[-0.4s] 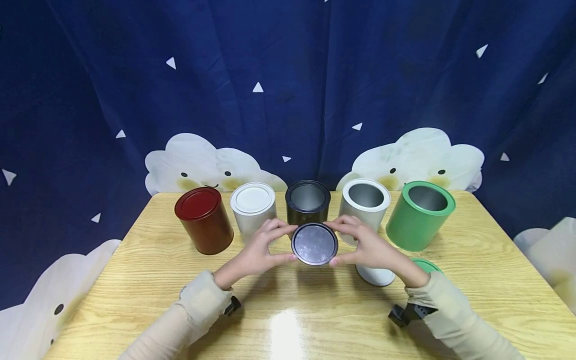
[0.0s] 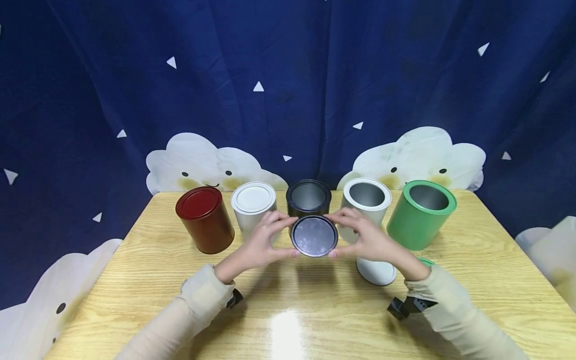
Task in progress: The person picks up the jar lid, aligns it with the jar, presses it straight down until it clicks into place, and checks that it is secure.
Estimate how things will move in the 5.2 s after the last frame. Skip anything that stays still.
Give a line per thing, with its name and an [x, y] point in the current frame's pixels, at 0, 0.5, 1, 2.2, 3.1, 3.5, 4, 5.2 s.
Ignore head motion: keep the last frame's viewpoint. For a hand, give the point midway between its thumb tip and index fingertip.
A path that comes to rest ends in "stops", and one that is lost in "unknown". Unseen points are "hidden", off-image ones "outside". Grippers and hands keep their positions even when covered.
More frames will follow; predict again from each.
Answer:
black round jar lid: [314, 236] [313, 219] [310, 203] [309, 192] stops
left hand: [301, 236] [300, 219] [299, 204] [300, 193] stops
right hand: [330, 236] [328, 220] [325, 203] [323, 192] [324, 192] [323, 194] [323, 195] [336, 196]

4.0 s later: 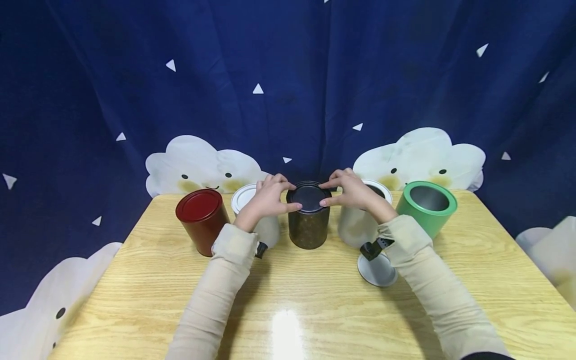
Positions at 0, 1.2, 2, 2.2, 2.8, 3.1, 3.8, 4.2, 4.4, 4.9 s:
left hand: [301, 198] [299, 199] [310, 210] [314, 214] [336, 231] [345, 239] [360, 251] [366, 260] [367, 262] [363, 268]
right hand: [323, 197] [336, 197] [363, 208] [373, 213] [393, 226] [397, 234] [393, 252] [391, 263] [389, 267] [387, 270]

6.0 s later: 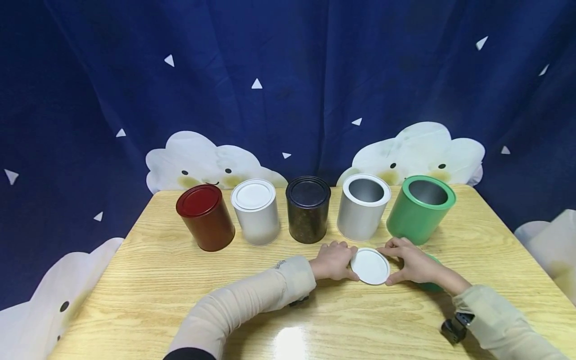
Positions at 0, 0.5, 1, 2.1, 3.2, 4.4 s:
white round jar lid: [370, 266] [373, 266] [373, 261] [373, 251] [375, 221] [375, 191]
left hand: [360, 268] [360, 268] [364, 261] [362, 249] [359, 219] [361, 191]
right hand: [382, 265] [385, 264] [386, 261] [389, 252] [391, 226] [393, 194]

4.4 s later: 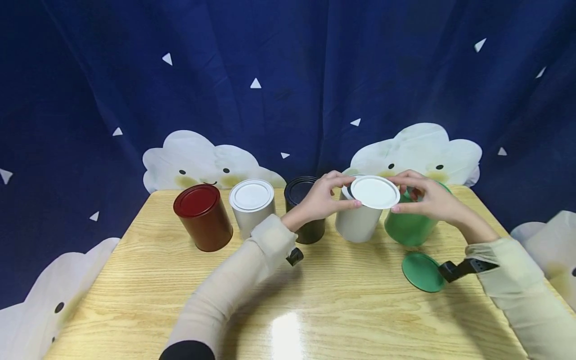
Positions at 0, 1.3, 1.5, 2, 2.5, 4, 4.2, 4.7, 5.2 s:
right hand: [392, 195] [380, 188] [379, 190] [379, 190] [378, 191] [381, 191] [381, 190] [383, 186] [399, 189]

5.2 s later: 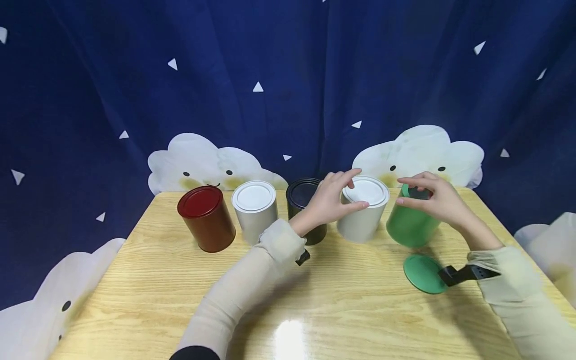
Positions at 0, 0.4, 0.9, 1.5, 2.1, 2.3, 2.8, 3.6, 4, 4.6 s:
left hand: [366, 188] [374, 200] [388, 223] [407, 248] [415, 253] [416, 255] [418, 261] [413, 271] stops
right hand: [400, 190] [412, 204] [436, 224] [458, 243] [450, 261] [445, 264] [442, 272] [440, 274] stops

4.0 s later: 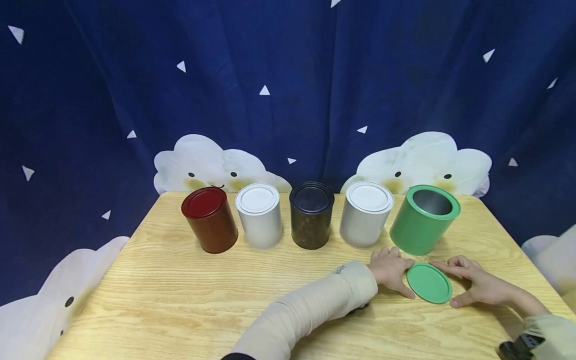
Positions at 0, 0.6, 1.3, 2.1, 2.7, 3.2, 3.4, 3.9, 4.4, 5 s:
green round jar lid: [429, 283] [429, 283] [434, 275] [442, 262] [446, 253] [449, 242] [449, 236] [455, 225] [453, 208] [448, 196]
left hand: [419, 281] [420, 279] [423, 270] [429, 256] [432, 248] [435, 238] [435, 231] [434, 221] [436, 207] [433, 196]
right hand: [441, 282] [440, 281] [446, 275] [451, 261] [456, 252] [461, 242] [461, 236] [467, 224] [465, 207] [462, 196]

